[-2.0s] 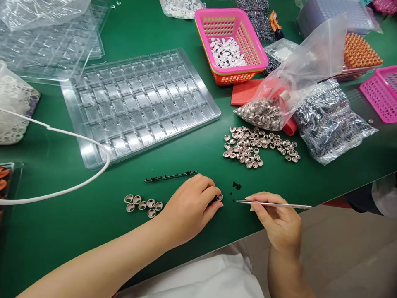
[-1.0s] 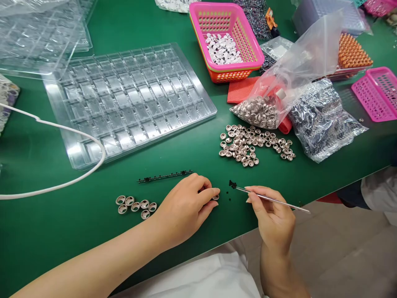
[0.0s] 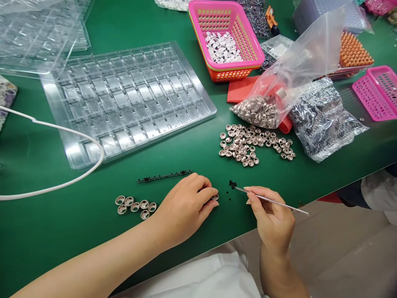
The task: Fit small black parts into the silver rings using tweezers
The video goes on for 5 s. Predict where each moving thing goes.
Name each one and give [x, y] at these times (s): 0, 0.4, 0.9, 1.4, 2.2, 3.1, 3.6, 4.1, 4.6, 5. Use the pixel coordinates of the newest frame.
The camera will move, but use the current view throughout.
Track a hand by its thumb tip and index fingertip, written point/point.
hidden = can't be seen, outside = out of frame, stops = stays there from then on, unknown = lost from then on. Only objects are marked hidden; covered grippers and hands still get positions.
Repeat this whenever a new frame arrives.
metal tweezers: [272, 200] [270, 203] [270, 202] [270, 202] [274, 206] [270, 208] [272, 209] [271, 210] [271, 210] [276, 208]

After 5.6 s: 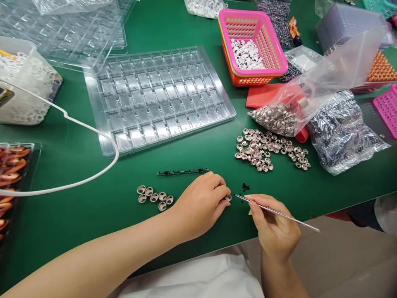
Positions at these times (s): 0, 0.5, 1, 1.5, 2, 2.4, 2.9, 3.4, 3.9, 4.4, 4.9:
metal tweezers: [277, 213] [280, 208] [283, 209] [284, 209] [283, 209] [283, 211] [283, 211] [283, 211] [282, 214] [269, 221] [267, 222]
small black part: hidden hidden hidden [239, 193] [239, 193] [239, 193] [239, 193] [239, 193] [238, 196] [230, 196] [229, 195]
right hand: [252, 204]/[254, 201] [257, 201]/[259, 200] [259, 202]/[263, 200] [259, 203]/[264, 201] [258, 203]/[262, 201] [257, 204]/[262, 201] [256, 204]/[260, 202] [257, 204]/[261, 202] [254, 207]/[258, 203] [243, 211]/[244, 204] [243, 211]/[243, 204]

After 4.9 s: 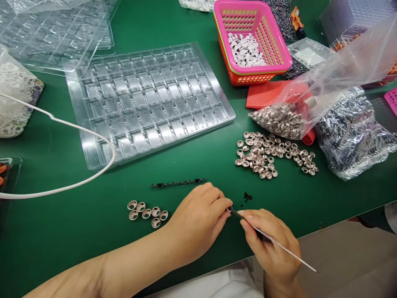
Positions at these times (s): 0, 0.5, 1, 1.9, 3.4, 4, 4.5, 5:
left hand: [227, 209]/[234, 207] [227, 209]/[233, 208] [226, 212]/[230, 217] [219, 221]/[228, 216] [224, 220]/[232, 216] [224, 213]/[233, 209] stops

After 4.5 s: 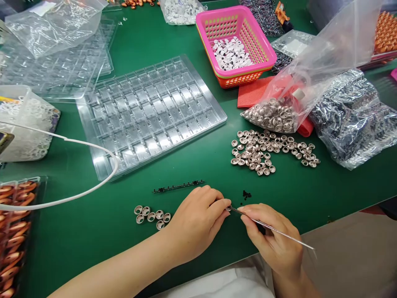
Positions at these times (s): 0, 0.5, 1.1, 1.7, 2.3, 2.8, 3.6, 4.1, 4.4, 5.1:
metal tweezers: [272, 228] [270, 230] [269, 237] [269, 235] [270, 236] [269, 235] [269, 235] [269, 229] [268, 226] [273, 227]
left hand: [225, 209]/[231, 205] [225, 210]/[232, 206] [225, 209]/[231, 207] [226, 209]/[231, 207] [226, 209]/[231, 206] [226, 209]/[230, 207] [224, 209]/[230, 207] [217, 219]/[228, 214] [217, 221]/[228, 213] [221, 221]/[223, 218]

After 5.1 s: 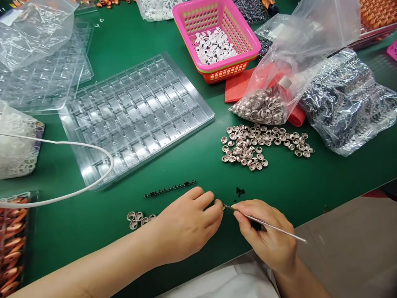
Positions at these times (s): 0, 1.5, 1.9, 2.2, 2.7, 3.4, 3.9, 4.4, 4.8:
metal tweezers: [265, 223] [265, 229] [265, 229] [266, 228] [267, 226] [266, 226] [266, 226] [264, 231] [265, 233]
left hand: [214, 221]/[217, 217] [221, 209]/[224, 204] stops

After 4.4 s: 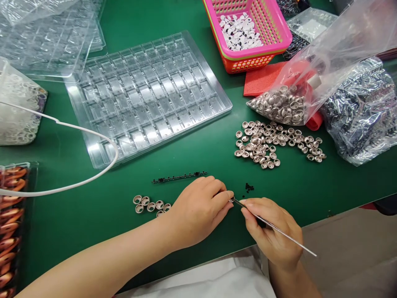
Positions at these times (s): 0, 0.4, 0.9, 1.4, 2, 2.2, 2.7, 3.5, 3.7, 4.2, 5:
left hand: [229, 202]/[232, 198] [229, 201]/[233, 197] [229, 202]/[233, 197] [229, 202]/[233, 198] [230, 201]/[233, 197] [230, 202]/[233, 198] [230, 202]/[233, 197] [230, 202]/[233, 197] [230, 202]/[233, 197] [228, 201]/[232, 196] [219, 210]/[230, 204]

